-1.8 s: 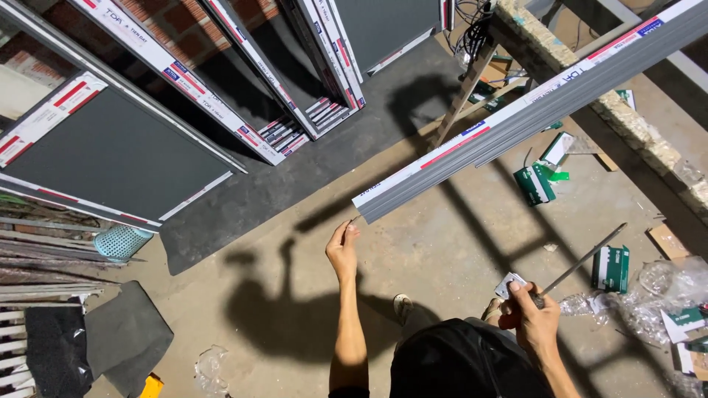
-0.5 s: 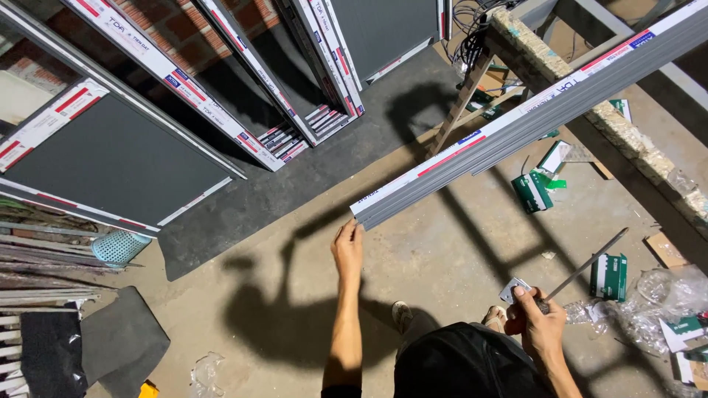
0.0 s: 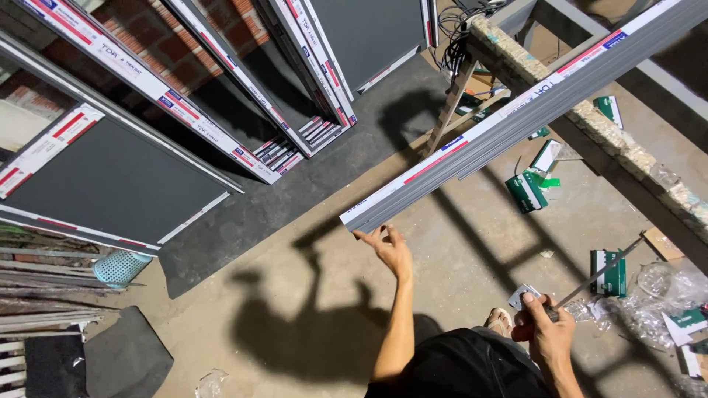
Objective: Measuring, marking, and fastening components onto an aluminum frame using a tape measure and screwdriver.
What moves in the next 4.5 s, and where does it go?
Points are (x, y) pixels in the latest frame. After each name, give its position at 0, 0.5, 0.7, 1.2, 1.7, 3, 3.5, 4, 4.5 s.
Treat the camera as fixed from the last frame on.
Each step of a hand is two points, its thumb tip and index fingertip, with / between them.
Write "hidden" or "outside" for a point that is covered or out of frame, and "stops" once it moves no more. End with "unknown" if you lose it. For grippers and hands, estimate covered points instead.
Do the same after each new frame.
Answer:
orange-handled screwdriver: (575, 291) (524, 311) (527, 283) (510, 277) (530, 276) (576, 291) (616, 319) (524, 273) (521, 274)
stack of small metal plates: (523, 296) (522, 294) (491, 293) (466, 290) (490, 291) (527, 299) (562, 314) (481, 287) (479, 291)
small metal plate: hidden hidden hidden (459, 287) (352, 256) (365, 228) hidden hidden hidden
small metal plate: hidden hidden hidden hidden hidden hidden hidden (468, 282) (373, 258)
left hand: (390, 229)/(363, 230) (488, 286)/(483, 286) (477, 296)/(468, 292) (452, 289)/(456, 291) (352, 262)/(351, 258) (398, 226)/(363, 227) (468, 208)/(456, 194) (469, 287)/(471, 303) (371, 269)/(376, 269)
right hand: (527, 296)/(532, 310) (521, 295)/(522, 305) (492, 291)/(496, 305) (472, 289)/(476, 301) (491, 289)/(497, 301) (529, 296)/(534, 312) (564, 312)/(567, 324) (485, 286)/(489, 301) (482, 288)/(488, 300)

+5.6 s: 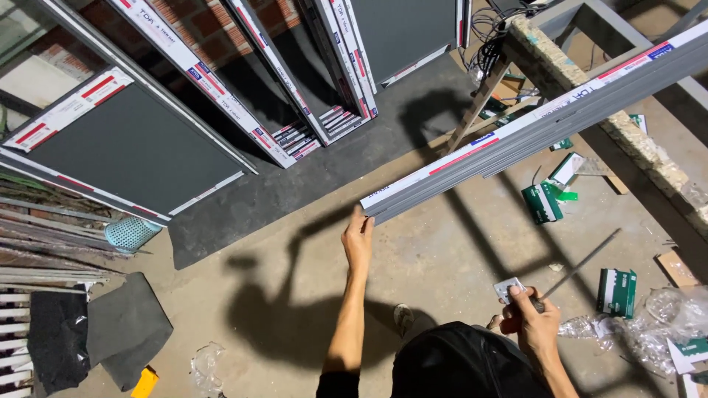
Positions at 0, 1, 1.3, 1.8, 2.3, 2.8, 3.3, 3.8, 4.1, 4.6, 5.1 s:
orange-handled screwdriver: (559, 283) (516, 268) (525, 276) (528, 278) (486, 272) (496, 273) (523, 272) (522, 271) (533, 275) (640, 276) (678, 245)
stack of small metal plates: (508, 290) (473, 285) (482, 289) (486, 288) (452, 277) hidden hidden hidden hidden hidden hidden
small metal plate: hidden hidden hidden hidden hidden (364, 220) (364, 220) (367, 216) (372, 220) (415, 196) (491, 160)
left hand: (368, 221)/(355, 209) (353, 230)/(356, 225) (359, 224)/(361, 219) (403, 232)/(375, 216) (433, 275)/(435, 273) (357, 227)/(360, 223) (358, 227)/(360, 224) (373, 222)/(364, 213) (394, 228)/(366, 220) (441, 196)/(406, 196) (515, 169)/(489, 156)
right hand: (512, 289)/(516, 298) (475, 280)/(481, 294) (483, 282)/(485, 297) (487, 283)/(491, 297) (456, 284)/(453, 281) (464, 286)/(461, 287) (488, 278)/(485, 281) (487, 279)/(486, 284) (498, 280)/(496, 283) (599, 278)/(593, 280) (637, 248)/(633, 252)

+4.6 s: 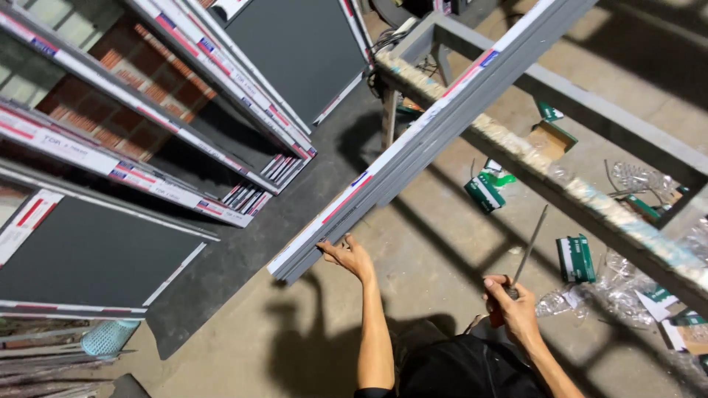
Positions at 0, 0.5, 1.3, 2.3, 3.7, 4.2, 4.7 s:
orange-handled screwdriver: (519, 269) (546, 229) (454, 135) (412, 175) outside outside outside
small metal plate: (322, 244) (379, 192) (397, 176) (393, 182) hidden hidden hidden
left hand: (345, 237)/(315, 246) (402, 194)/(376, 189) (414, 179)/(398, 172) (402, 191)/(395, 181) outside outside outside
right hand: (487, 281)/(484, 283) (515, 242)/(514, 246) (446, 157)/(441, 154) (414, 193)/(404, 178) outside outside outside

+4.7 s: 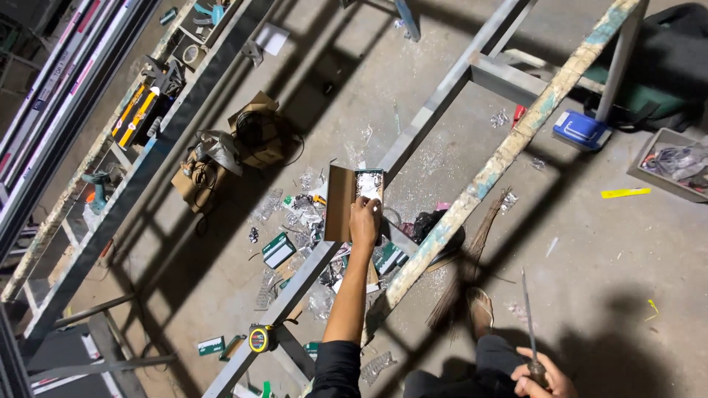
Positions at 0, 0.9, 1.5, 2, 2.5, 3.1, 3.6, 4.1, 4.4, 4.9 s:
orange-handled screwdriver: (532, 341) (532, 286) (415, 363) outside outside outside outside outside outside outside
left hand: (379, 205)/(377, 202) (359, 221)/(355, 217) (331, 376)/(338, 378) outside outside outside outside outside stops
right hand: (519, 378)/(516, 352) (525, 320)/(520, 299) (441, 392)/(417, 367) outside outside outside outside outside outside outside

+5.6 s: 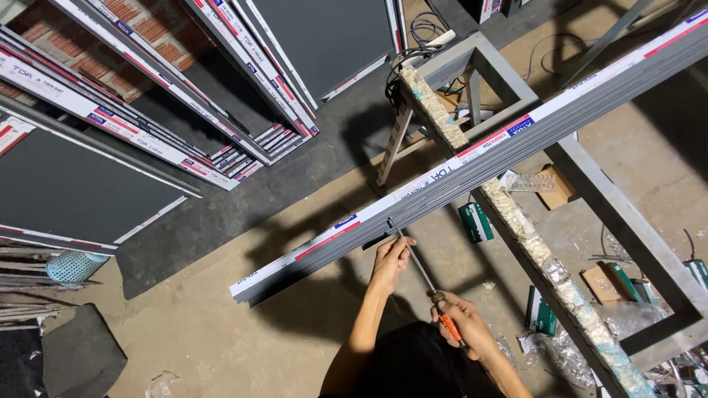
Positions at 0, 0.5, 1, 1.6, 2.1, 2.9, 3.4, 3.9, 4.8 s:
left hand: (405, 239)/(414, 244) (405, 236)/(412, 243) (403, 235)/(409, 247) (396, 210)/(373, 194) (394, 209)/(374, 205) stops
right hand: (440, 301)/(426, 295) (437, 304)/(440, 307) (440, 300)/(418, 301) (435, 308)/(448, 287) (427, 302)/(433, 314) (425, 301)/(432, 308) (433, 297)/(437, 312) (440, 292)/(432, 317) (434, 296)/(431, 318)

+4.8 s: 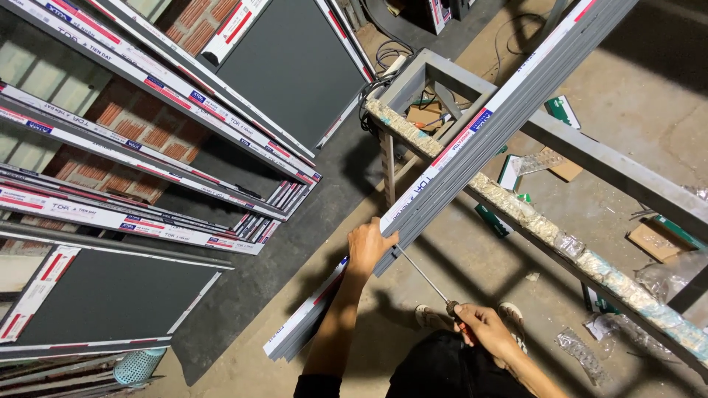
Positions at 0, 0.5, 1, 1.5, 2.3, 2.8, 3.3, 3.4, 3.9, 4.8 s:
orange-handled screwdriver: (440, 294) (443, 296) (445, 294) (440, 289) (441, 289) (466, 294) (495, 300) (503, 307) (510, 303) (485, 285)
left hand: (395, 231)/(376, 230) (395, 232)/(376, 229) (395, 232)/(376, 229) (381, 296)/(387, 304) (367, 238)/(367, 231) (397, 305)/(398, 303) (429, 271)/(433, 268) (436, 266)/(437, 259) (432, 261)/(437, 271) (419, 236)/(429, 244)
right hand: (455, 306)/(459, 330) (456, 306)/(461, 328) (454, 302)/(460, 325) (452, 312)/(456, 303) (451, 307)/(447, 289) (479, 316)/(469, 299) (519, 332)/(506, 300) (532, 338)/(518, 304) (545, 334)/(531, 301) (510, 315)/(503, 284)

